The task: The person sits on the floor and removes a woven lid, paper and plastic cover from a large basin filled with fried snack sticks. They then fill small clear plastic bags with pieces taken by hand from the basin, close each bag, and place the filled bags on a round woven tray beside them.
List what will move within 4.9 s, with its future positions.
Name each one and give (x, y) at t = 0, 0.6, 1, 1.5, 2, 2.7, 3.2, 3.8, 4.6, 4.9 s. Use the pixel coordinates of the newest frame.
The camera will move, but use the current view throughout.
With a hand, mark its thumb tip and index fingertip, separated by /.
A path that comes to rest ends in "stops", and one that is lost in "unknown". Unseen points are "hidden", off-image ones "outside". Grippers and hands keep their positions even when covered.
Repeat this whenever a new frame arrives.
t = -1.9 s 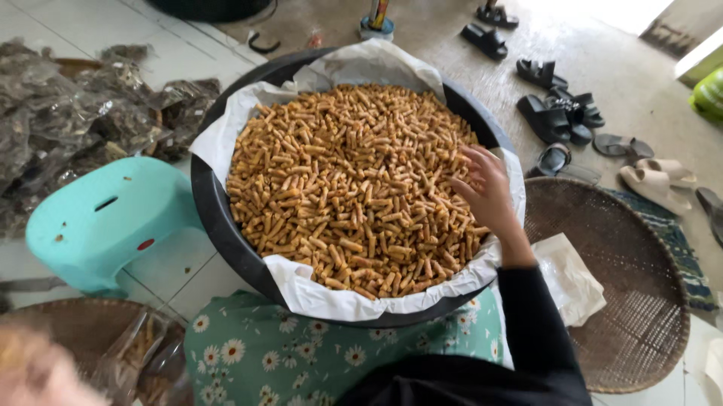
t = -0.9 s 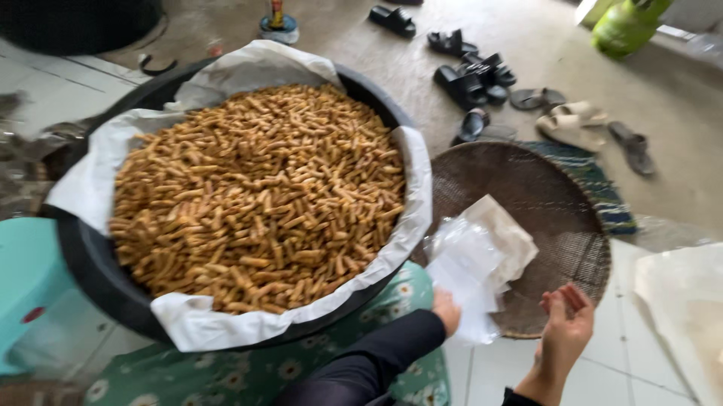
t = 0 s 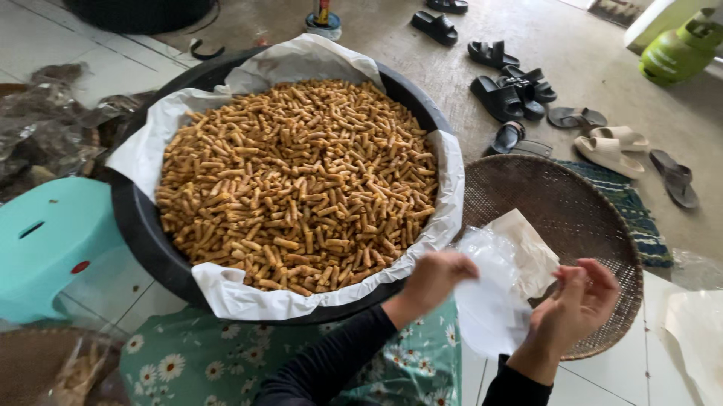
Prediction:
small clear plastic bag: (490, 307) (311, 109) (258, 114) (297, 119) (316, 96) (225, 149) (266, 146) (256, 140) stops
handful of fried snack sticks: hidden hidden hidden hidden hidden hidden (313, 202) (275, 87) (244, 155) (246, 157)
left hand: (469, 274)/(468, 271) (285, 119)/(276, 129) (278, 124)/(260, 129) (308, 145)/(277, 111) (326, 173)/(312, 127) (176, 136)/(195, 126) (204, 149)/(247, 143) (190, 160)/(237, 148) (193, 159)/(244, 138) (197, 156)/(247, 138)
right hand: (578, 270)/(591, 267) (393, 117)/(406, 106) (301, 158)/(287, 131) (315, 148)/(320, 119) (315, 143)/(317, 111) (294, 204)/(272, 173) (327, 221)/(296, 194) (279, 108)/(269, 93) (296, 100)/(300, 85) (338, 232)/(328, 190)

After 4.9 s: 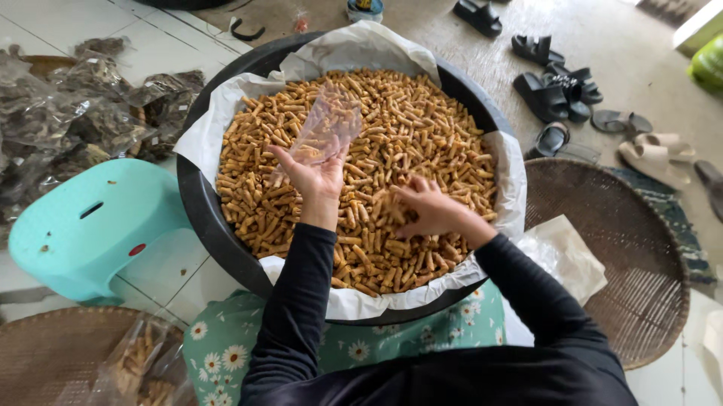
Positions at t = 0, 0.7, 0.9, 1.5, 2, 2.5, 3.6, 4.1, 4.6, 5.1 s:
small clear plastic bag: (324, 129) (329, 130) (329, 128) (327, 126) (326, 125) (319, 132) outside hidden hidden hidden
small clear plastic bag: hidden hidden hidden hidden hidden hidden hidden hidden (534, 313) (562, 277)
handful of fried snack sticks: (402, 208) (416, 188) (424, 88) (352, 55) (338, 81) (310, 133) hidden hidden hidden hidden
left hand: (268, 148)/(309, 129) (274, 149)/(312, 133) (272, 150)/(311, 130) (270, 152)/(314, 133) (269, 155)/(313, 135) (275, 135)/(292, 131) (46, 393)/(67, 368) (529, 356)/(550, 330) (525, 352)/(522, 353) (547, 248)/(537, 254)
right hand: (401, 232)/(391, 188) (418, 196)/(408, 189) (416, 114)/(411, 100) (339, 58)/(345, 40) (342, 69)/(343, 57) (408, 97)/(407, 95) (549, 221)/(546, 216) (652, 283)/(660, 277) (615, 275)/(617, 268) (700, 288)/(707, 289)

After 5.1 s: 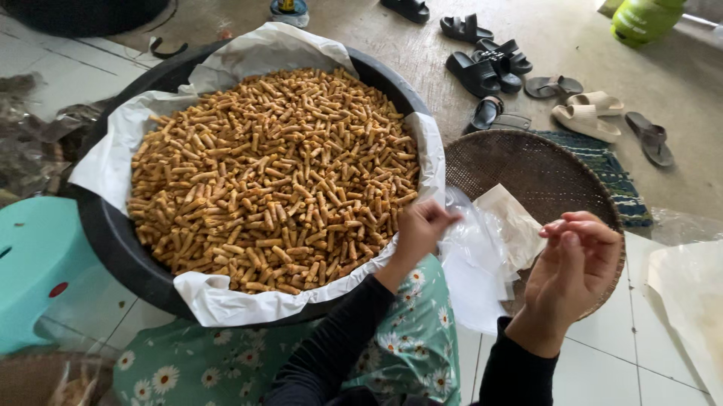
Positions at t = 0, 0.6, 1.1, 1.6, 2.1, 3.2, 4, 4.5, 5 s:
small clear plastic bag: (472, 242) (257, 94) (222, 93) (272, 109) (205, 146) (239, 129) (234, 129) (199, 131) (210, 130)
handful of fried snack sticks: hidden hidden hidden hidden hidden (314, 178) (222, 83) (191, 146) (204, 151)
left hand: (455, 218)/(448, 225) (223, 98)/(222, 99) (257, 111)/(236, 75) (246, 120)/(210, 94) (137, 128)/(143, 117) (176, 157)/(212, 132) (182, 163)/(219, 139) (142, 170)/(174, 131) (155, 166)/(187, 133)
right hand: (560, 230)/(564, 229) (272, 167)/(242, 137) (272, 127)/(273, 89) (271, 151)/(275, 97) (274, 201)/(248, 171) (319, 186)/(315, 183) (230, 103)/(207, 77) (245, 214)/(236, 171) (279, 229)/(258, 199)

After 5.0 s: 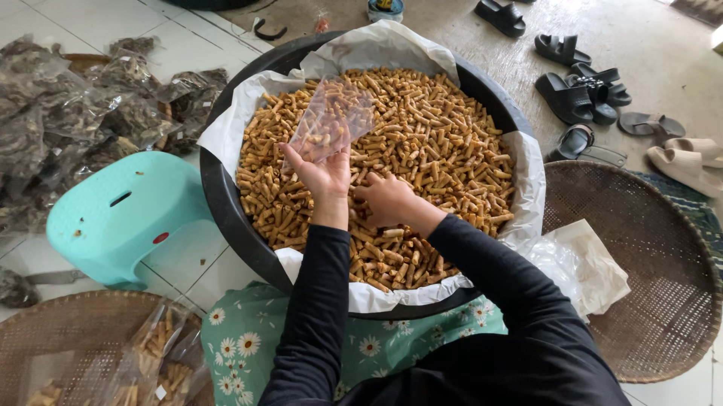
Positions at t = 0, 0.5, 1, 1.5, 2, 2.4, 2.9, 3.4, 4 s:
small clear plastic bag: (331, 120) (342, 116) (351, 123) (337, 126) (354, 124) (199, 125) (32, 328) (116, 323) (113, 323)
handful of fried snack sticks: (366, 204) (413, 60) (346, 133) (323, 130) hidden hidden hidden hidden hidden
left hand: (279, 145)/(308, 118) (289, 145)/(318, 120) (293, 151)/(320, 129) (293, 133)/(299, 119) (321, 139)/(327, 130) (166, 154)/(178, 138) (14, 327)/(9, 328) (107, 308)/(98, 311) (21, 367)/(25, 347)
right hand: (372, 225)/(356, 192) (409, 81)/(399, 69) (373, 87)/(367, 67) (393, 210)/(389, 200) (387, 102)/(383, 77) (374, 119)/(374, 96) (414, 187)/(414, 177) (425, 194)/(425, 186) (424, 199)/(426, 190)

